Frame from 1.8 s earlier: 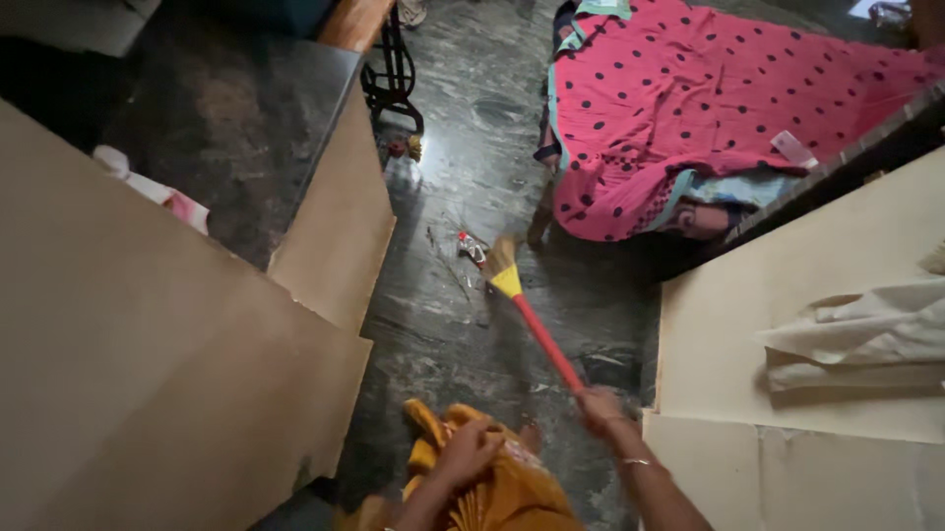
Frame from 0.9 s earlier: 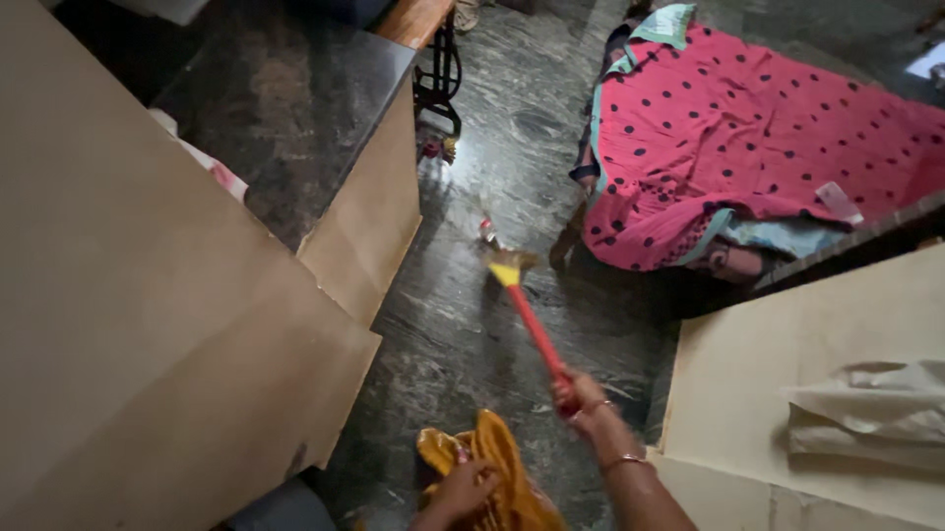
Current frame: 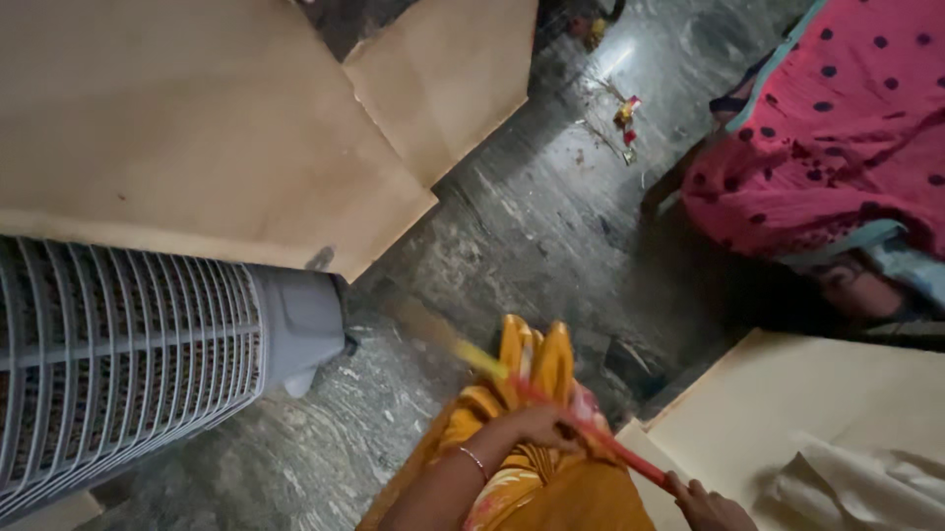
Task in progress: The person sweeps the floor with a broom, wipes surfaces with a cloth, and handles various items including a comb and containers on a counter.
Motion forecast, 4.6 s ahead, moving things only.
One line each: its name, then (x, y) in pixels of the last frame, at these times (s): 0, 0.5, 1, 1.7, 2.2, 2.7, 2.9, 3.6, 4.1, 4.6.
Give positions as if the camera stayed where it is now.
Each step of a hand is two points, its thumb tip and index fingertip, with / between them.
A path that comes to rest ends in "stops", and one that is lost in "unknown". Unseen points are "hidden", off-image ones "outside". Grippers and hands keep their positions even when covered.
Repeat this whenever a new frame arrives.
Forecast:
red-handled broom: (524, 388) (616, 276) (512, 322) (503, 256) (630, 127) (607, 238) (656, 185) (661, 170) (671, 97) outside
left hand: (576, 454)/(583, 442) (570, 410)/(565, 384) (505, 306)/(504, 295) (491, 259)/(491, 254) (511, 244)/(509, 241) (605, 203)/(601, 202) (611, 199)/(607, 198) (564, 147)/(557, 150) (548, 127)/(545, 131) (530, 109)/(525, 112)
right hand: (669, 502)/(659, 461) (699, 382)/(711, 380) (603, 397)/(603, 354) (599, 358)/(607, 334) (676, 218)/(687, 221) (704, 312)/(703, 299) (740, 275)/(748, 277) (734, 266)/(740, 273) (643, 207)/(649, 216) (683, 71)/(671, 73)

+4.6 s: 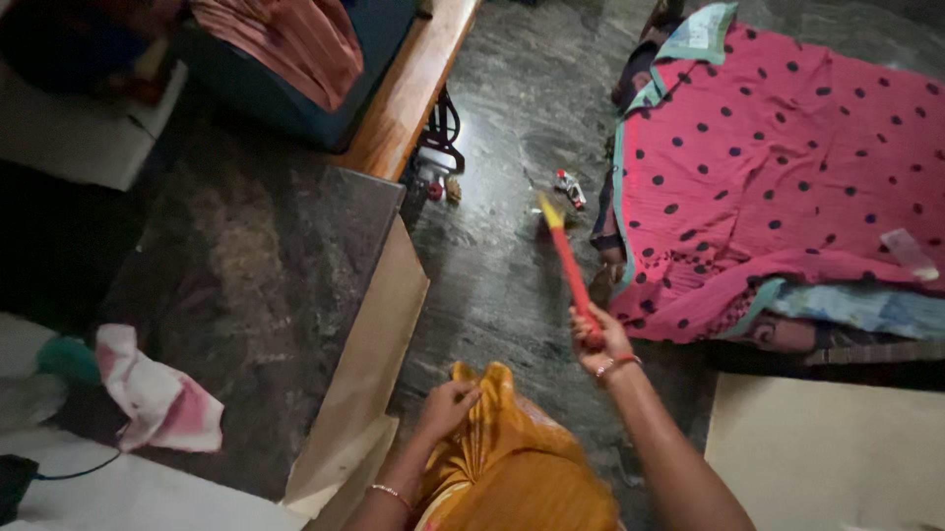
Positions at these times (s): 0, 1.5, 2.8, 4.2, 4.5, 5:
red-handled broom: (561, 243) (512, 89) (414, 273) (418, 339) (533, 258) (364, 373)
turquoise comb: (68, 358) (68, 358) (100, 362) outside outside outside
pink and white cloth: (156, 398) (156, 398) (156, 398) (280, 529) outside outside
left hand: (478, 392)/(471, 388) (425, 319)/(435, 338) (154, 355)/(129, 375) outside outside outside
right hand: (590, 307)/(581, 314) (477, 154)/(477, 155) (467, 250)/(460, 225) (528, 306)/(490, 290) (611, 312)/(599, 277) (462, 370)/(435, 342)

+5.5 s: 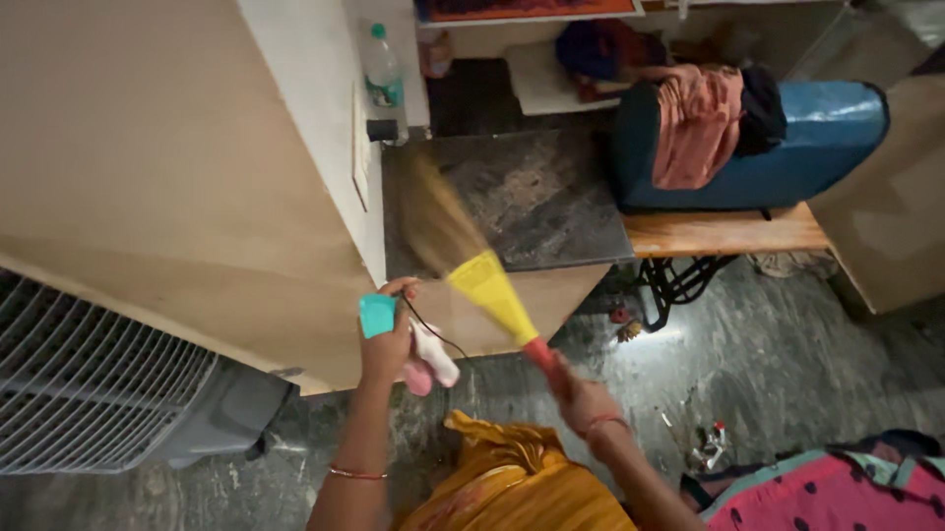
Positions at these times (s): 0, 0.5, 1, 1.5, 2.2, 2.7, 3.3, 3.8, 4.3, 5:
red-handled broom: (502, 307) (687, 398) (559, 241) (699, 439) (523, 449) (561, 448) (699, 423) (642, 416) (655, 320) (630, 320)
turquoise comb: (378, 314) (415, 293) (511, 79) (421, 80) (506, 345) (579, 409) (580, 363) (646, 266) (646, 223) (642, 227)
pink and white cloth: (428, 357) (444, 326) (485, 205) (453, 151) (495, 403) (567, 477) (569, 419) (595, 339) (618, 266) hidden
left hand: (403, 306)/(409, 287) (443, 298)/(451, 288) (526, 118)/(533, 119) (445, 80)/(429, 62) (508, 362)/(510, 358) (565, 430)/(559, 422) (575, 383)/(552, 392) (637, 284)/(621, 291) (639, 244)/(631, 254) (633, 247)/(625, 251)
right hand: (555, 385)/(557, 356) (672, 483)/(703, 455) (586, 306)/(590, 279) (676, 517)/(707, 508) outside outside (697, 512)/(694, 526) outside (650, 411)/(638, 415) (628, 393)/(619, 408)

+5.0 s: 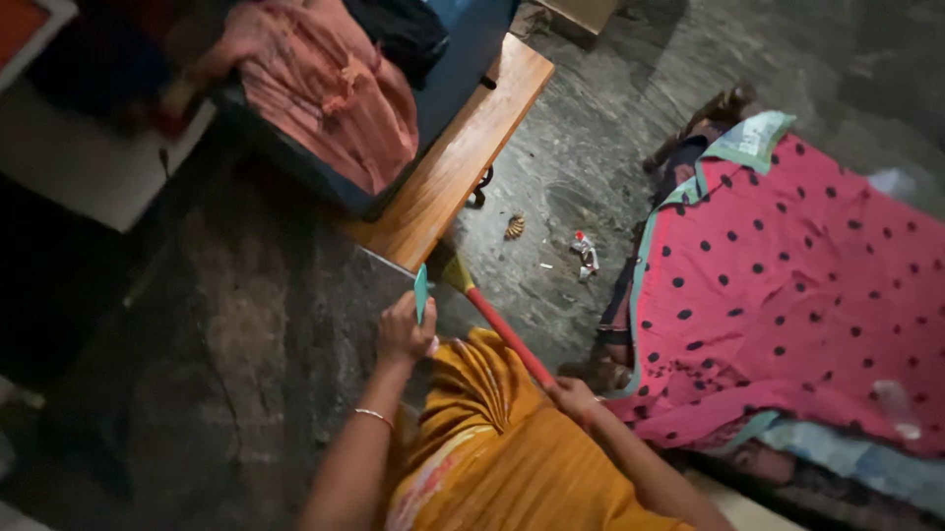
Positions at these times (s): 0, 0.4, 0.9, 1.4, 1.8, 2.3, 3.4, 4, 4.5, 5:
red-handled broom: (480, 302) (551, 284) (595, 326) (610, 257) (561, 345) (613, 181) (679, 91) outside outside outside
turquoise comb: (421, 294) (425, 294) (443, 293) (442, 293) (441, 294) (434, 280) (611, 84) outside outside outside
pink and white cloth: hidden hidden hidden hidden hidden (428, 339) hidden hidden hidden outside
crumpled red and silver wrapper: (585, 254) (585, 254) (585, 254) (612, 162) (553, 99) stops
left hand: (430, 299)/(425, 302) (435, 300)/(428, 307) (447, 298)/(436, 305) (451, 299)/(439, 306) (451, 298)/(438, 306) (451, 288)/(433, 295) (624, 76)/(614, 100) outside outside outside
right hand: (540, 381)/(542, 387) (588, 361)/(588, 364) (589, 393)/(583, 408) (613, 345)/(611, 352) (586, 408)/(586, 424) (642, 249)/(638, 260) (727, 168)/(721, 162) unknown

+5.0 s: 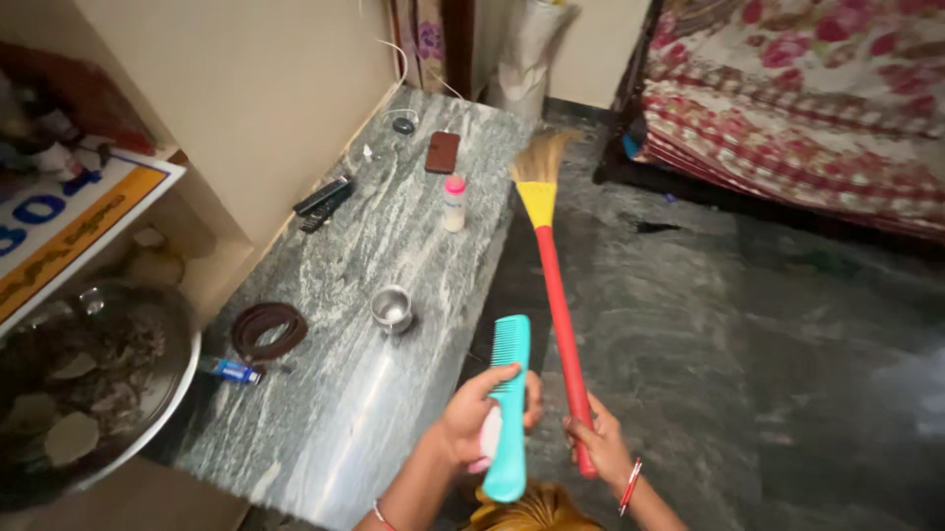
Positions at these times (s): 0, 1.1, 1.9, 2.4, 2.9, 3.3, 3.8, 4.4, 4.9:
red-handled broom: (548, 251) (497, 173) (466, 162) (474, 182) stops
turquoise comb: (509, 406) (465, 224) (430, 170) (409, 225) (415, 257) (384, 305) (350, 353) (192, 333) outside
pink and white cloth: (489, 440) (483, 306) (457, 237) (433, 240) stops
baby bottle with pink cap: (455, 202) (455, 202) (455, 202) (447, 183) (436, 193) stops
left hand: (514, 373)/(530, 406) (439, 212)/(470, 207) (412, 153)/(430, 144) (408, 204)/(412, 215) (403, 243)/(407, 242) (376, 294)/(370, 292) (355, 348)/(356, 348) (383, 289)/(383, 284) (293, 395)/(265, 379)
right hand: (567, 425)/(571, 392) (457, 296)/(459, 307) (465, 217)/(446, 184) (450, 198)/(442, 188) (449, 215)/(432, 184) (430, 241)/(422, 241) (399, 331)/(394, 339) (266, 337)/(254, 336) outside

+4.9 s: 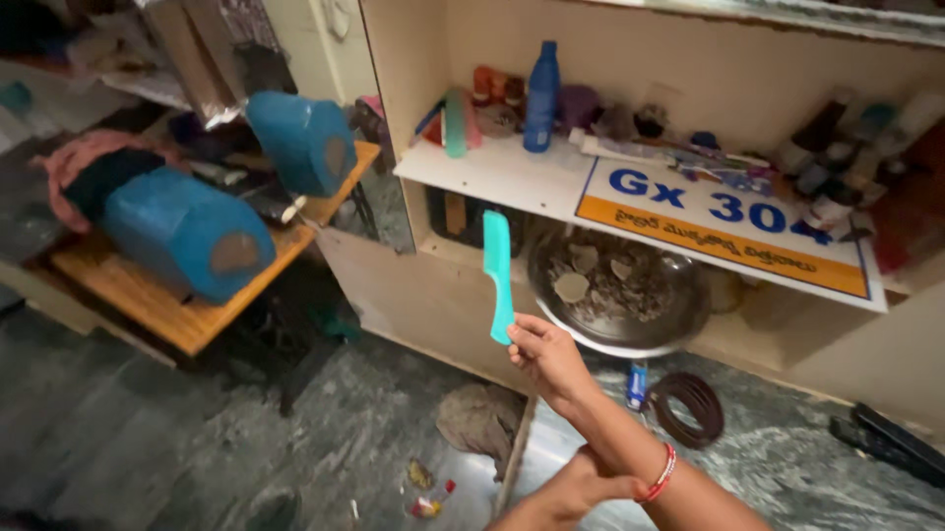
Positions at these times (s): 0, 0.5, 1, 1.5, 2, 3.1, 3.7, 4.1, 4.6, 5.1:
turquoise comb: (499, 276) (440, 117) (440, 117) (440, 117) (440, 117) (440, 117) (440, 117) (440, 117) (440, 117) hidden
coiled brown belt: (687, 409) (687, 409) (687, 409) (678, 404) (707, 413) hidden (732, 320) stops
small blue tube: (636, 385) (636, 385) (636, 385) (636, 385) (636, 385) (632, 379) (666, 430) (700, 439) hidden hidden
left hand: (638, 492)/(646, 445) (531, 392)/(550, 388) (557, 462)/(555, 452) (615, 479)/(593, 434) (665, 425)/(651, 424) (649, 414)/(646, 378) (658, 452)/(650, 443) (672, 501)/(649, 432) outside/(650, 461) (664, 519)/(651, 473)
right hand: (511, 328)/(503, 321) (450, 152)/(448, 152) (637, 451)/(633, 448) (656, 426)/(661, 414) (700, 427)/(709, 420) (708, 342)/(707, 328) (676, 431)/(701, 409) (703, 437)/(709, 430) (730, 345)/(727, 337) outside

